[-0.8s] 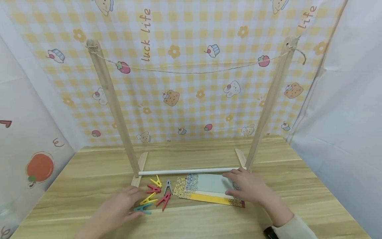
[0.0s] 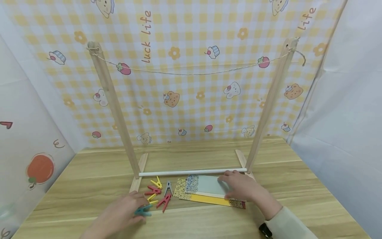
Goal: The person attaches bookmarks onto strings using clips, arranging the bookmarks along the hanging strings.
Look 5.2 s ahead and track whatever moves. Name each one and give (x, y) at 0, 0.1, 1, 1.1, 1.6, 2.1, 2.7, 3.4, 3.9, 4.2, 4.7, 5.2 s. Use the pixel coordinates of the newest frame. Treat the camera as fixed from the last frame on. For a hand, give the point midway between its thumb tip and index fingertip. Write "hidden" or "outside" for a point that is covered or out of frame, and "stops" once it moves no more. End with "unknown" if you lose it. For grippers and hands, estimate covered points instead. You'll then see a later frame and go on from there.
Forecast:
light blue clothespin: (143, 211) (143, 212) (148, 210) (149, 210) (149, 208) (148, 207) (147, 202) (154, 193) (155, 186) (157, 180) (165, 164) (176, 140)
pale green bookmark with blue ends: (211, 185) (211, 185) (213, 186) (213, 187) (214, 187) (215, 188) (215, 186) (217, 175) (219, 166) (220, 162) (231, 148) (244, 136)
left hand: (145, 217) (145, 217) (151, 217) (151, 217) (151, 216) (149, 215) (148, 207) (154, 197) (156, 186) (157, 180) (166, 163) (178, 140)
right hand: (220, 192) (220, 191) (219, 191) (219, 190) (218, 188) (218, 187) (219, 185) (222, 177) (225, 170) (227, 166) (238, 155) (249, 144)

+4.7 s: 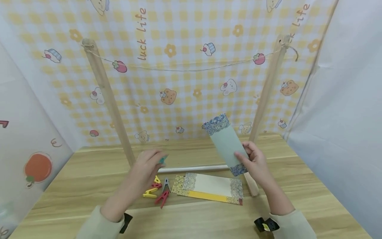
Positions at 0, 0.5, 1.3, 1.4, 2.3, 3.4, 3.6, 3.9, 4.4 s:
light blue clothespin: (162, 161) (172, 137) (186, 100) (188, 96) (216, 64) (248, 52) (253, 52) (256, 55) (259, 60)
pale green bookmark with blue ends: (227, 144) (239, 131) (249, 119) (250, 117) (253, 107) (257, 102) stops
left hand: (163, 160) (175, 136) (187, 98) (190, 95) (218, 58) (252, 41) (257, 41) (260, 44) (263, 50)
right hand: (234, 151) (245, 140) (253, 128) (254, 127) (258, 115) (261, 109) stops

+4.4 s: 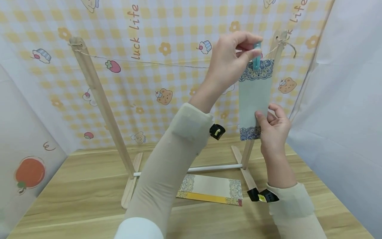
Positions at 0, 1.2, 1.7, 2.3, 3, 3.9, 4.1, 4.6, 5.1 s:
light blue clothespin: (257, 57) (255, 66) stops
left hand: (261, 46) (257, 51) (248, 70) (234, 99) (198, 129) (166, 161) (161, 168) (157, 183) (160, 187)
right hand: (258, 108) (262, 118) (267, 121) (270, 131) (255, 143) (223, 168) (219, 171) (208, 176) (208, 182)

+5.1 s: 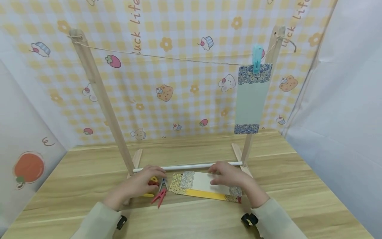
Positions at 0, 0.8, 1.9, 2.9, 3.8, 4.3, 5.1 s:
gray clothespin: (164, 183) (164, 185) (167, 179) (173, 172) (179, 168) (180, 163) (181, 134)
cream bookmark with gray patterned ends: (208, 183) (207, 182) (209, 185) (214, 175) (217, 168) (221, 160) (228, 141)
left hand: (159, 184) (162, 188) (168, 185) (176, 178) (181, 170) (180, 165) (180, 136)
right hand: (208, 179) (209, 185) (209, 182) (212, 173) (216, 165) (221, 159) (230, 141)

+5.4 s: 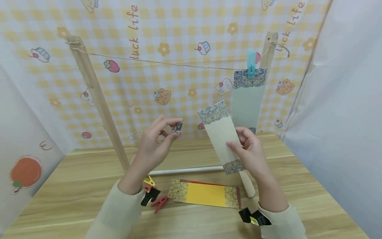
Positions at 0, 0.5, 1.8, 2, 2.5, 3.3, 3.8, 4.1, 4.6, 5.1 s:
gray clothespin: (178, 127) (183, 107) (202, 72) (206, 70) (220, 61) (227, 61) (228, 63) (228, 65) (228, 66) (227, 70)
cream bookmark with gray patterned ends: (223, 137) (227, 129) (228, 108) (228, 107) (228, 106) (228, 105) (227, 105) (226, 106) (225, 107) (227, 109)
left hand: (179, 129) (184, 107) (204, 72) (209, 66) (222, 59) (229, 56) (230, 56) (230, 58) (229, 58) (226, 59)
right hand: (227, 138) (231, 128) (232, 108) (232, 106) (232, 106) (231, 104) (231, 104) (229, 105) (227, 110) (232, 116)

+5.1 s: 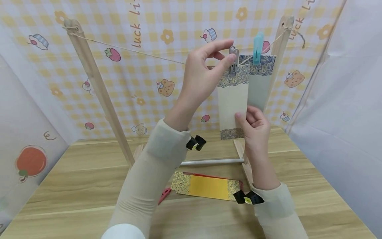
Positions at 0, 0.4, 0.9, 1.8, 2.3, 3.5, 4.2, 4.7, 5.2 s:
left hand: (233, 48) (230, 51) (223, 70) (190, 106) (174, 127) (139, 169) (149, 185) (148, 189) (151, 191)
right hand: (237, 110) (242, 114) (251, 120) (254, 133) (242, 143) (209, 175) (203, 186) (203, 190) (204, 190)

